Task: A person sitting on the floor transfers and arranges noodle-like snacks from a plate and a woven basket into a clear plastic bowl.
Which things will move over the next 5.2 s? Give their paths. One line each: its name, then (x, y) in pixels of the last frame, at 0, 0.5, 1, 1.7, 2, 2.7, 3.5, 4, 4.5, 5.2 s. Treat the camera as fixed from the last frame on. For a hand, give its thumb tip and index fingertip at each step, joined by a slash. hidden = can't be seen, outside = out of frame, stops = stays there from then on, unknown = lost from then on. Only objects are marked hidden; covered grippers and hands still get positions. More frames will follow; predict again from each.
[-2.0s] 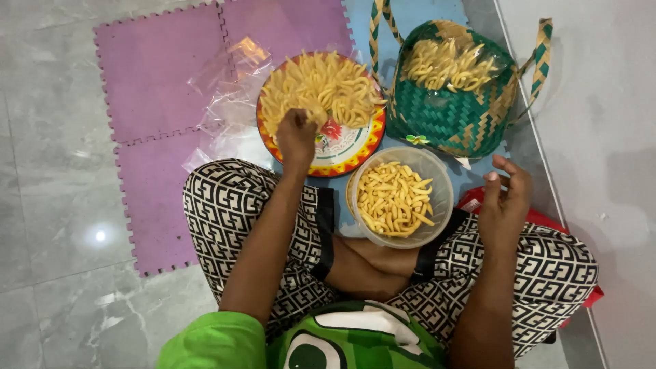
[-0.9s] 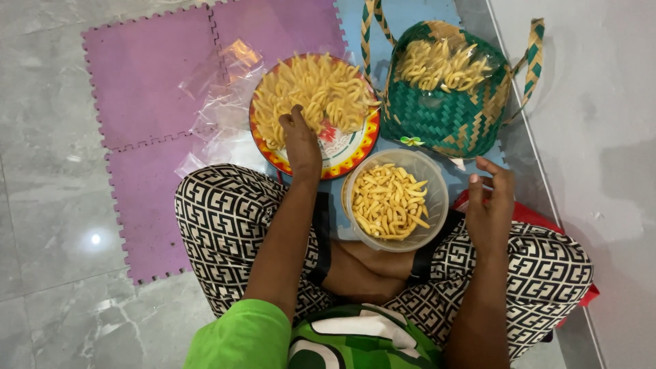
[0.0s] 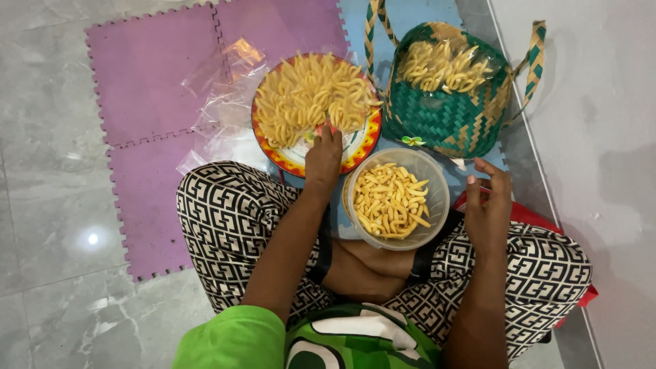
small clear packet of yellow snacks: (287, 123) (287, 123) (287, 126) (285, 149) (284, 150) (289, 148) (285, 141) stops
left hand: (331, 149)/(334, 134) (326, 138)/(323, 130) (323, 142)/(319, 131) (312, 159)/(309, 151) (315, 160)/(310, 158) (320, 161)/(313, 154) (313, 147)/(306, 137) (283, 162)/(298, 136) (285, 163)/(302, 142) (284, 160)/(299, 143)
right hand: (476, 177)/(478, 160) (474, 176)/(478, 158) (474, 176)/(477, 159) (469, 177)/(473, 159) (469, 177)/(472, 159) (467, 178)/(470, 160) (463, 179)/(468, 161) stops

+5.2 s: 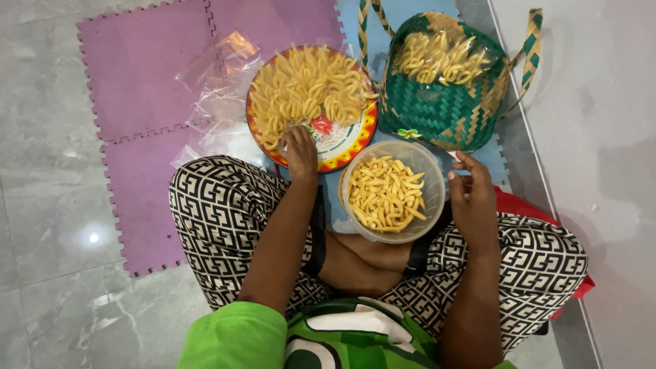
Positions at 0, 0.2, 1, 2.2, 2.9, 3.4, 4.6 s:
small clear plastic bag: hidden hidden hidden hidden (226, 122) (221, 126) (285, 85)
left hand: (276, 154)/(291, 137) (272, 154)/(286, 145) (303, 148)/(294, 144) (213, 104)/(216, 92) (228, 153)/(225, 115) (213, 123)/(209, 122) (272, 85)/(270, 72)

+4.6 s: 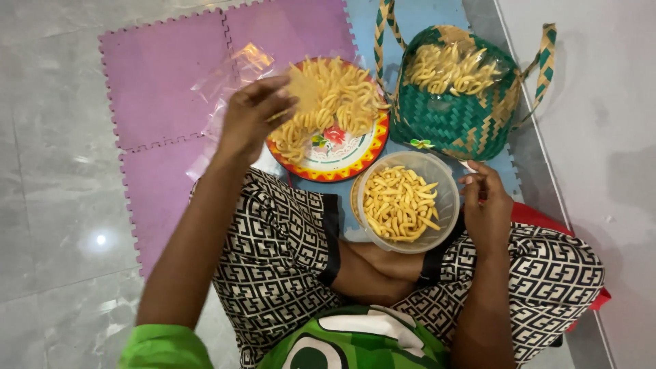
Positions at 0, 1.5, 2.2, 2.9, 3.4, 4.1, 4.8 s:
small clear plastic bag: (298, 92) (387, 160) (386, 171) (388, 172) (391, 171) (400, 174) (403, 176)
yellow snack stick: hidden hidden (391, 167) (388, 169) (399, 169) (430, 171) (422, 178)
left hand: (286, 93)/(283, 81) (383, 157)/(376, 151) (386, 171)/(387, 163) (386, 176)/(386, 166) (389, 173)/(398, 166) (395, 179)/(397, 174) (395, 182)/(394, 174)
right hand: (473, 178)/(470, 163) (398, 192)/(399, 189) (399, 167)/(409, 164) (391, 171)/(402, 172) (410, 165)/(417, 163) (438, 177)/(440, 165) (435, 181)/(432, 171)

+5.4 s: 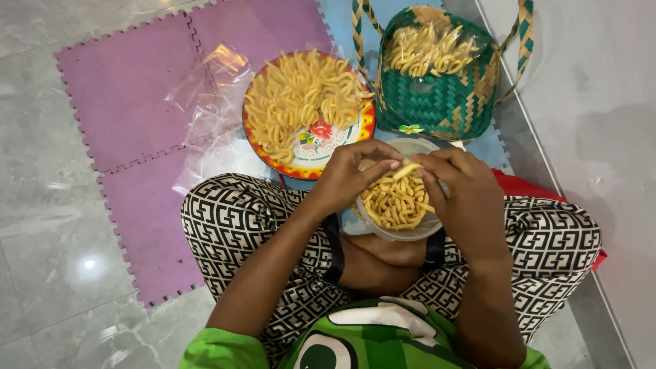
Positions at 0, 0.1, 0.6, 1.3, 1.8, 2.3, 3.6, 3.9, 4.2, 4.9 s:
yellow snack stick: (407, 170) (413, 167) (409, 156) (398, 163) (400, 164) (403, 165) (388, 156) (393, 163) (396, 163) hidden
yellow snack stick: hidden hidden hidden hidden hidden hidden hidden (435, 161) (423, 159) (396, 162)
left hand: (395, 167)/(399, 160) (394, 166)/(400, 160) (394, 171)/(397, 164) (394, 162)/(402, 156) (397, 157)/(406, 148) (395, 167)/(398, 153) (380, 151)/(383, 130) (386, 159)/(391, 136) (388, 160)/(392, 137) (389, 165)/(395, 141)
right hand: (421, 174)/(413, 161) (430, 167)/(422, 154) (425, 157)/(421, 151) (416, 164)/(403, 158) (408, 167)/(403, 163) (414, 164)/(411, 158) (413, 192)/(396, 171) (437, 167)/(441, 144) (429, 162)/(437, 157) (417, 167)/(396, 153)

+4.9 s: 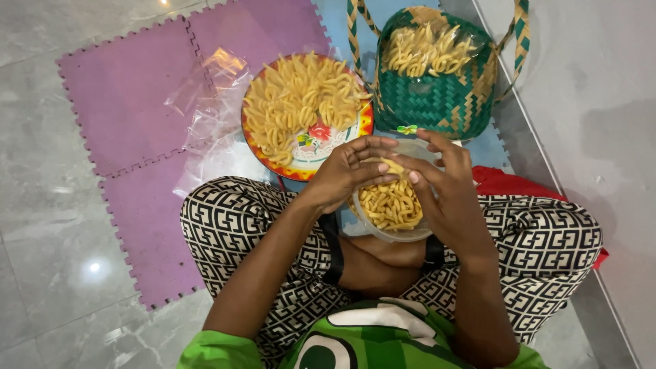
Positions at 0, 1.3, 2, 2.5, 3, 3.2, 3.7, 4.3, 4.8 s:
small clear plastic bag: (393, 168) (387, 155) (391, 162) (397, 170) (393, 172) (392, 169) (387, 163) (389, 163) (394, 167)
yellow snack stick: hidden hidden (414, 156) (401, 160) (389, 165) (385, 161) (383, 157) hidden hidden
yellow snack stick: hidden hidden hidden hidden hidden hidden hidden (428, 165) (412, 158)
left hand: (387, 166)/(393, 142) (374, 147)/(381, 130) (368, 158)/(373, 138) (382, 175)/(390, 152) (383, 176)/(389, 159) (377, 169)/(385, 154) (374, 166)/(382, 150) stops
right hand: (414, 168)/(392, 154) (391, 199)/(383, 201) (428, 167)/(430, 159) (415, 172)/(419, 159) (411, 175)/(409, 160) (422, 155)/(416, 143) (388, 206)/(379, 202) (436, 166)/(441, 162) (433, 162)/(430, 156)

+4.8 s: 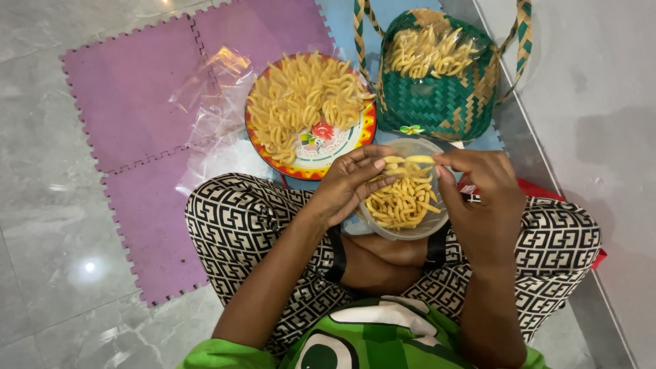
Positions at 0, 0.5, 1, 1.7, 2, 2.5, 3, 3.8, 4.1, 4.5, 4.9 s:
small clear plastic bag: (400, 167) (395, 167) (393, 169) (386, 158) (385, 158) (387, 159) (396, 165) (390, 167) (388, 170) (390, 168) (380, 163)
yellow snack stick: (419, 159) (395, 157) (387, 161) (381, 151) (380, 151) hidden hidden hidden hidden hidden hidden
long yellow snack stick: hidden hidden hidden hidden hidden (444, 147) (400, 152) (387, 157) (383, 162) (383, 158) (374, 151)
right hand: (439, 163)/(437, 157) (408, 157)/(411, 156) (408, 166)/(395, 155) (376, 202)/(377, 197) (385, 194)/(387, 190) (467, 153)/(469, 148) (418, 159)/(419, 151) (406, 162)/(404, 153) (400, 165)/(398, 157) (436, 154)/(425, 146) (439, 157)/(431, 148)

